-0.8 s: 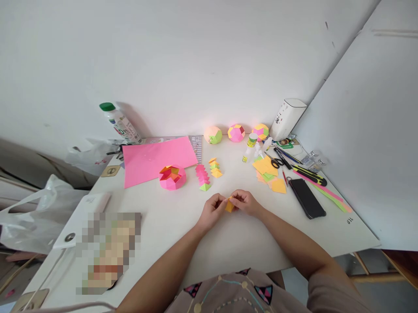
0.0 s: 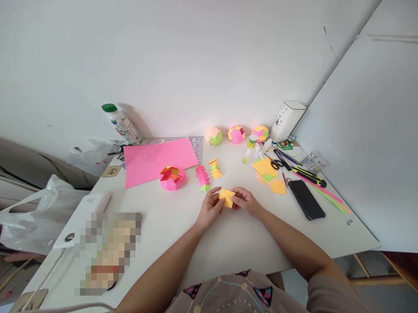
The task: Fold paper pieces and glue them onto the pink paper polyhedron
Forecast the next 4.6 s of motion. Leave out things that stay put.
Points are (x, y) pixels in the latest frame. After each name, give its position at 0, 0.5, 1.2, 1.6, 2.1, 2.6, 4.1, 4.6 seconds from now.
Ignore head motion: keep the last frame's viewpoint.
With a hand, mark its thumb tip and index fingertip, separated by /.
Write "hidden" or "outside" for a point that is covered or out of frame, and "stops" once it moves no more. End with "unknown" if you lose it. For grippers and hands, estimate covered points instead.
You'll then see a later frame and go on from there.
left hand: (225, 197)/(221, 189) (227, 201)/(227, 193) (228, 202)/(227, 194) (228, 200)/(226, 194) (228, 200)/(226, 194) (228, 199)/(226, 201) (229, 202)/(226, 204) (229, 202)/(225, 205)
right hand: (232, 197)/(229, 196) (231, 198)/(228, 194) (231, 198)/(228, 196) (230, 198)/(228, 196) (229, 202)/(226, 199) (229, 201)/(226, 199) (229, 202)/(231, 203) (229, 202)/(230, 205)

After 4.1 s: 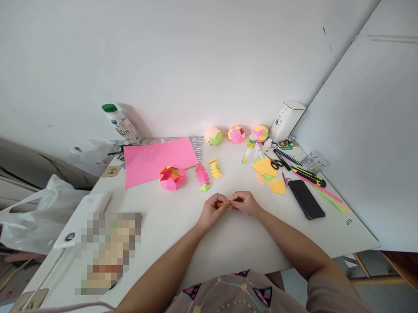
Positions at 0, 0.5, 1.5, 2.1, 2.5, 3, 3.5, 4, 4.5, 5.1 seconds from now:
left hand: (229, 202)/(226, 204) (229, 202)/(225, 205) (225, 195)/(224, 204) (224, 196)/(225, 203) (227, 198)/(225, 204) (226, 198)/(223, 194) (226, 200)/(221, 198) (225, 197)/(221, 189) (224, 195)/(223, 196) (227, 198)/(223, 195)
right hand: (229, 202)/(231, 203) (229, 202)/(230, 205) (230, 203)/(228, 199) (232, 198)/(229, 197) (230, 200)/(230, 199) (231, 199)/(228, 197) (231, 199)/(227, 196) (231, 201)/(227, 199) (230, 205)/(224, 206) (231, 205)/(223, 207)

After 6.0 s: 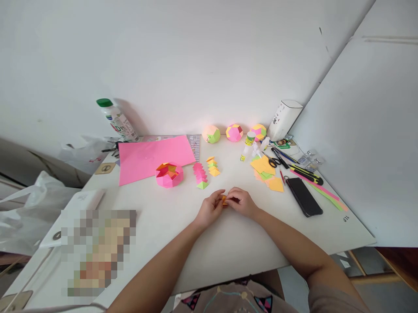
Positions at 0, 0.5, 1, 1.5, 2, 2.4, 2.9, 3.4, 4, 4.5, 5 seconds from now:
left hand: (225, 201)/(226, 191) (227, 201)/(224, 187) (226, 199)/(222, 186) (228, 198)/(227, 200) (228, 198)/(224, 204) (229, 199)/(225, 204) (227, 197)/(221, 203) (226, 194)/(224, 201) (224, 194)/(226, 192) (227, 199)/(230, 191) (226, 199)/(225, 189)
right hand: (226, 200)/(226, 202) (227, 197)/(229, 199) (227, 197)/(228, 196) (227, 197)/(229, 197) (228, 196)/(232, 201) (229, 201)/(230, 202) (231, 198)/(233, 200) (229, 196)/(231, 195) (227, 201)/(226, 201) stops

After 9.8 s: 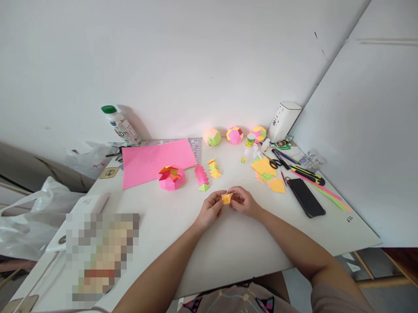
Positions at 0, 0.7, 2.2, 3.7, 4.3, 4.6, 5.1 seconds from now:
yellow-orange folded paper piece: (227, 198) (227, 198) (227, 197) (226, 197) (226, 194) (222, 186) (217, 178)
left hand: (224, 200)/(226, 193) (224, 195)/(222, 200) (222, 193)/(220, 201) (232, 207)/(222, 216) (232, 207)/(223, 216) (232, 207)/(222, 215) (233, 208)/(220, 214)
right hand: (231, 202)/(228, 194) (230, 197)/(231, 197) (231, 196)/(231, 197) (231, 196)/(230, 196) (232, 192)/(231, 192) (226, 185)/(226, 185) (222, 180)/(222, 177)

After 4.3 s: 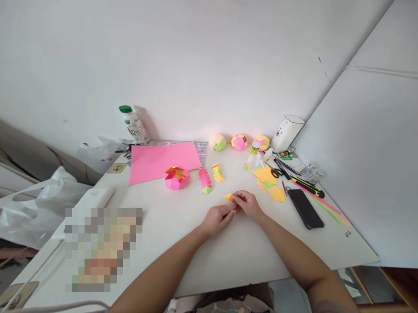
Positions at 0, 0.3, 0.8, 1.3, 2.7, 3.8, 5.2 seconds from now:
yellow-orange folded paper piece: (229, 197) (225, 189) (220, 182) stops
large glue bottle with yellow-green label: (254, 150) (254, 150) (254, 150) (254, 150) (228, 180) (234, 172) (250, 176)
small glue bottle with yellow label: (248, 164) (248, 164) (248, 164) (248, 164) (224, 199) (225, 199) (227, 201)
left hand: (233, 211)/(224, 219) (234, 211)/(223, 218) (234, 212)/(221, 217) (235, 211)/(221, 216) (230, 203)/(227, 190) (231, 203)/(228, 196) (233, 207)/(229, 198)
right hand: (234, 197)/(233, 197) (229, 189)/(228, 189) (225, 184)/(224, 181) (251, 161)/(264, 148) (225, 200)/(228, 171) (239, 163)/(239, 164) (260, 158)/(251, 170)

